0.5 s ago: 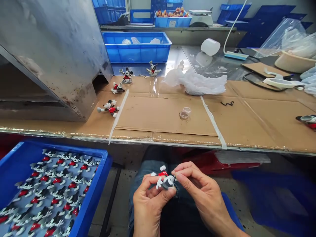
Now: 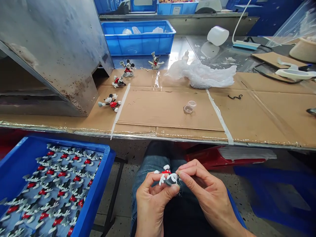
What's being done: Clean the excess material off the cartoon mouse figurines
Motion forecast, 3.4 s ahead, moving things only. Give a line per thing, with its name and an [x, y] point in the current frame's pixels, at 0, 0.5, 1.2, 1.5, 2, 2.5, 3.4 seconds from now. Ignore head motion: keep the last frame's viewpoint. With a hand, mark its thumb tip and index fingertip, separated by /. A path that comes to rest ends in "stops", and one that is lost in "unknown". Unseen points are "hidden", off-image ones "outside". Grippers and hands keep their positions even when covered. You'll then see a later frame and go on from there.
cartoon mouse figurine with red shorts: [168, 176] [168, 176] [167, 179] [168, 179] [168, 182] [166, 178] [173, 202]
small thin cleaning pick: [178, 174] [177, 173] [178, 177] [177, 176] [177, 179] [177, 183] [179, 190]
left hand: [180, 183]/[170, 179] [180, 183]/[169, 179] [181, 188]/[171, 183] [181, 187]/[170, 182] [182, 191]/[173, 188] [178, 184]/[168, 180] [183, 210]/[175, 195]
right hand: [180, 172]/[179, 178] [179, 172]/[179, 179] [180, 176]/[179, 183] [179, 176]/[179, 182] [178, 179]/[179, 188] [178, 179]/[174, 174] [180, 184]/[181, 196]

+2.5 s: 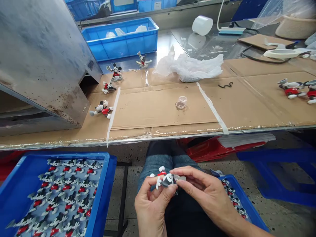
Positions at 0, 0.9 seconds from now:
cartoon mouse figurine with red shorts: [165, 178] [174, 202]
small thin cleaning pick: [176, 182] [178, 189]
left hand: [176, 183]/[167, 180] [184, 209]/[174, 194]
right hand: [177, 178]/[172, 174] [178, 184]/[181, 194]

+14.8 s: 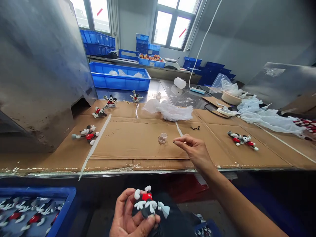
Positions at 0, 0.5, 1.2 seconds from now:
small thin cleaning pick: [174, 142] [168, 135] [165, 200]
right hand: [174, 141]/[173, 142] [167, 130]/[169, 134] [168, 195]/[166, 200]

